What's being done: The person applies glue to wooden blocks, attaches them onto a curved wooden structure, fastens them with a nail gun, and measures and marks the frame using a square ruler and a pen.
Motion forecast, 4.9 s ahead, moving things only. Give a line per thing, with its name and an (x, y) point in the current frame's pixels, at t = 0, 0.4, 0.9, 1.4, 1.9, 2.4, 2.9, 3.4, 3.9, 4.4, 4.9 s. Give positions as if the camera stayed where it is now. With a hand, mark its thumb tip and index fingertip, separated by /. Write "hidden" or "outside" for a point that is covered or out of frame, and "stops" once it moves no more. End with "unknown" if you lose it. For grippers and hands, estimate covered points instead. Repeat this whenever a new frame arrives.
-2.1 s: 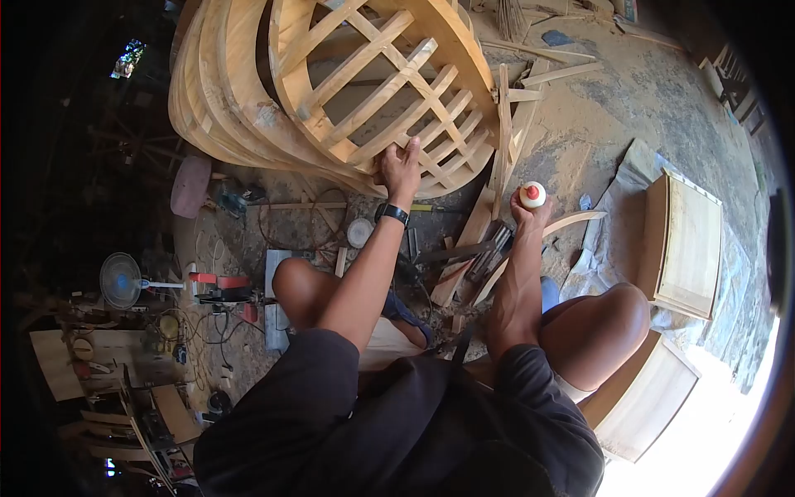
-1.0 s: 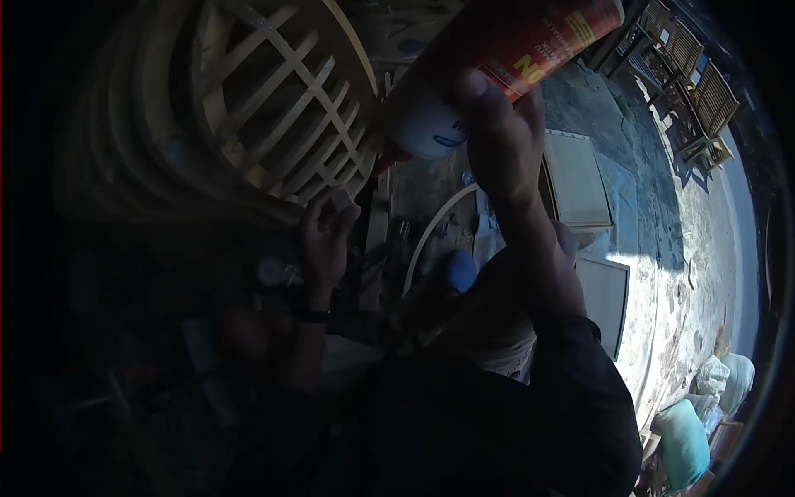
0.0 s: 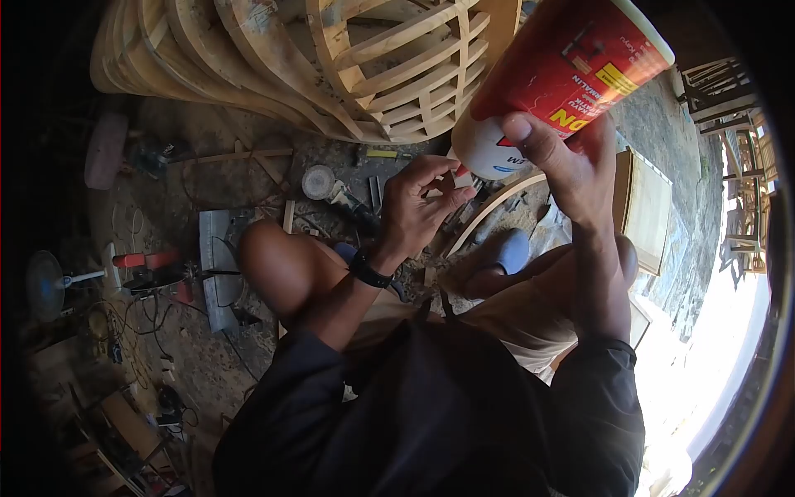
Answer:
red and white glue bottle: (556, 84) (562, 94) (559, 101) (574, 100) (573, 104) (573, 104) (575, 107) (587, 105) (584, 109) (581, 115) (586, 116)
small wooden block: (460, 180) (461, 184) (460, 186) (458, 176) (458, 177) (457, 178) (456, 177) (448, 166) (425, 156) stops
left hand: (471, 193)/(462, 165) (474, 196)/(463, 169) (471, 197)/(460, 172) (470, 189)/(458, 162) (468, 191)/(454, 166) (464, 192)/(454, 162) (466, 190)/(455, 161) (444, 175)/(438, 143) (394, 157)/(426, 151) stops
right hand: (508, 120)/(511, 91) (502, 141)/(509, 106) (501, 147)/(509, 109) (519, 127)/(525, 95) (523, 124)/(528, 93) (543, 106)/(543, 85) (548, 107)/(545, 87) (582, 93)/(568, 73) (577, 107)/(568, 86) (561, 121)/(562, 95) (564, 121)/(567, 94)

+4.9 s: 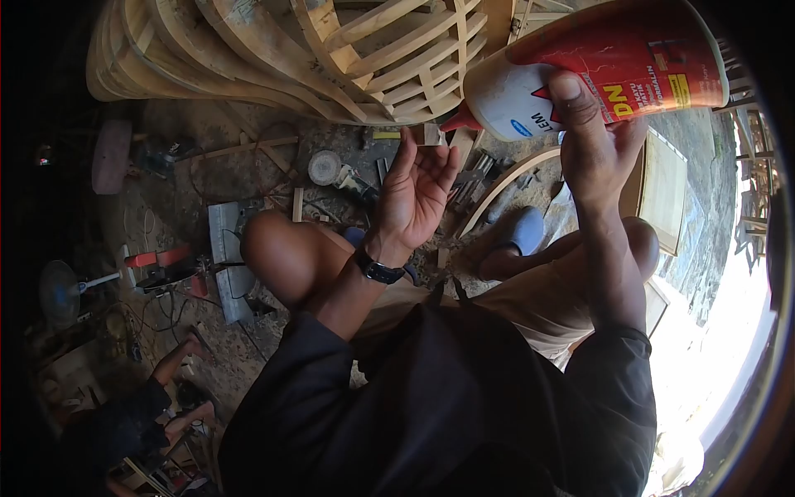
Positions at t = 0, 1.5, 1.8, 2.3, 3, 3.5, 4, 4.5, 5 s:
red and white glue bottle: (591, 77) (536, 107) (588, 37) (535, 39) (559, 45) (577, 60) (553, 60) (551, 63) (522, 111)
small wooden block: (426, 134) (442, 86) (440, 117) (418, 138) (436, 140) (396, 118) (395, 117) (390, 115) (375, 116)
left hand: (391, 137)/(428, 127) (456, 94)/(441, 82) (454, 128)/(439, 107) (442, 148)/(424, 125) (450, 156)/(429, 129) (358, 122)/(386, 108) (361, 122)/(389, 114) (356, 121)/(385, 114) (348, 118)/(364, 109)
right hand: (567, 83)/(568, 55) (547, 102)/(533, 95) (560, 38)/(555, 29) (504, 43)/(505, 23) (513, 46)/(530, 20) (572, 52)/(565, 38) (526, 62)/(535, 45) (519, 64)/(528, 49) (535, 109)/(521, 100)

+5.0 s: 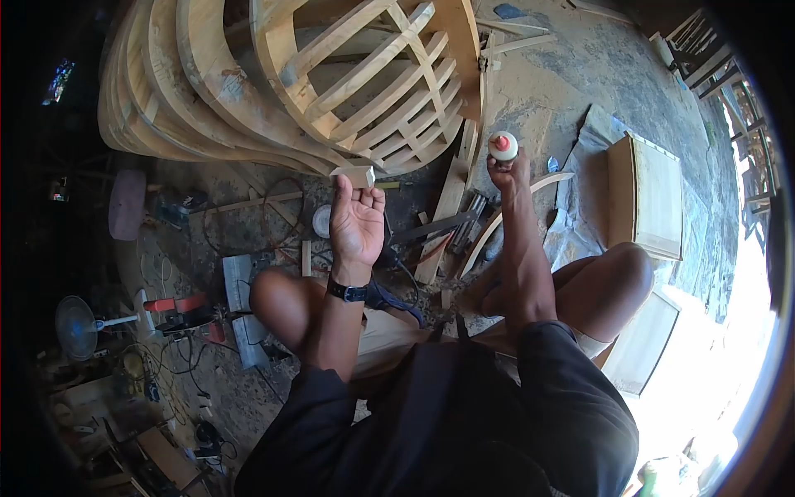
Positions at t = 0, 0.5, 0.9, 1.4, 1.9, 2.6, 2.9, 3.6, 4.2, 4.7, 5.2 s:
small wooden block: (355, 178) (375, 174) (401, 152) (402, 128) (398, 119) (397, 111) (392, 111) (393, 112) (388, 111) stops
left hand: (331, 182)/(345, 171) (373, 176)/(362, 165) (406, 153)/(392, 141) (417, 131)/(402, 124) (410, 124)/(396, 113) (407, 116)/(378, 93) (405, 113)/(375, 98) (404, 112)/(379, 101) (391, 113)/(370, 101) stops
right hand: (517, 143)/(502, 136) (515, 157)/(501, 151) (514, 161)/(500, 155) (457, 134)/(458, 127) (409, 134)/(401, 111) (402, 124)/(399, 103) (400, 124)/(395, 105) (405, 110)/(391, 106) stops

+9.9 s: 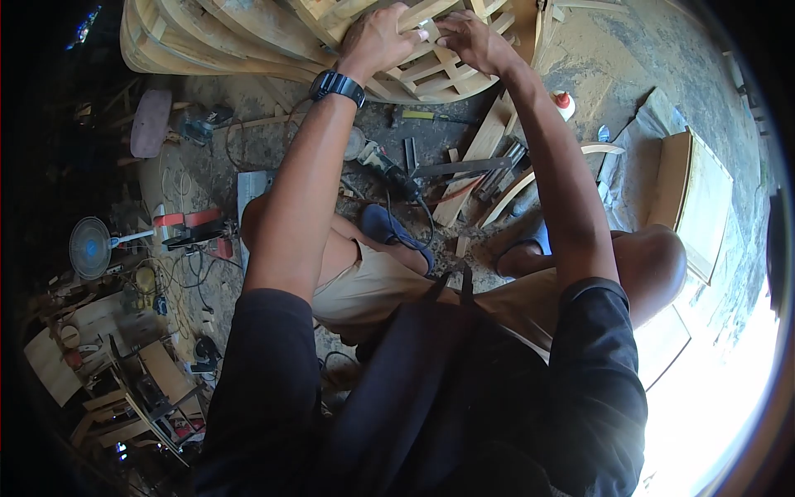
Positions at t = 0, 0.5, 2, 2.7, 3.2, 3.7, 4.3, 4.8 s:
red air hose: (261, 164) (261, 164) (261, 164) (420, 193) (412, 159) (419, 214) (308, 247) (356, 237)
left hand: (413, 32)/(395, 5) (421, 32)/(397, 3) (434, 40)/(417, 3) (452, 172)/(443, 149) (426, 140)/(433, 147) (447, 207)/(452, 221) (418, 228)/(445, 240) (411, 170)/(444, 181)
right hand: (441, 39)/(433, 21) (456, 41)/(447, 23) (555, 175)/(567, 177) (462, 182)/(467, 187) (505, 181)/(519, 177) (405, 197)/(405, 181) (436, 144)/(448, 136) (502, 188)/(506, 190)

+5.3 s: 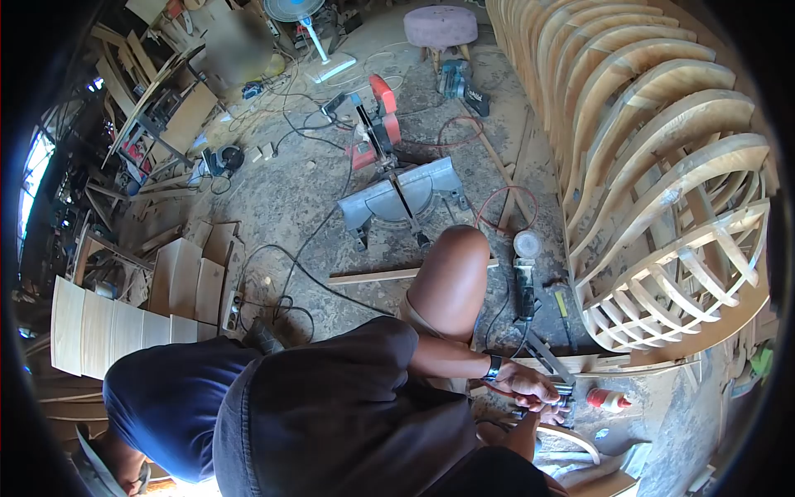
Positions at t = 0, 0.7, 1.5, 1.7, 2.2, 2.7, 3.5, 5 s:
pneumatic nail gun: (559, 403) (573, 413) (633, 442) (631, 435) (632, 421) (603, 399) (601, 380) (614, 365)
red air hose: (503, 393) (552, 367) (532, 356) (531, 354) (533, 355) (544, 349) stops
left hand: (558, 400)/(547, 409) (586, 355)/(578, 381) (569, 402)/(556, 408) (566, 405)/(549, 409) (567, 410)/(548, 418) (651, 336)/(657, 318) (646, 326)/(651, 309) (647, 327)/(647, 308)
right hand: (545, 388)/(543, 388) (580, 409)/(575, 410) (642, 452)/(651, 434) (642, 440)/(647, 423) (638, 421)/(638, 407) (614, 402)/(612, 390) (613, 380)/(609, 368) (624, 359)/(617, 355)

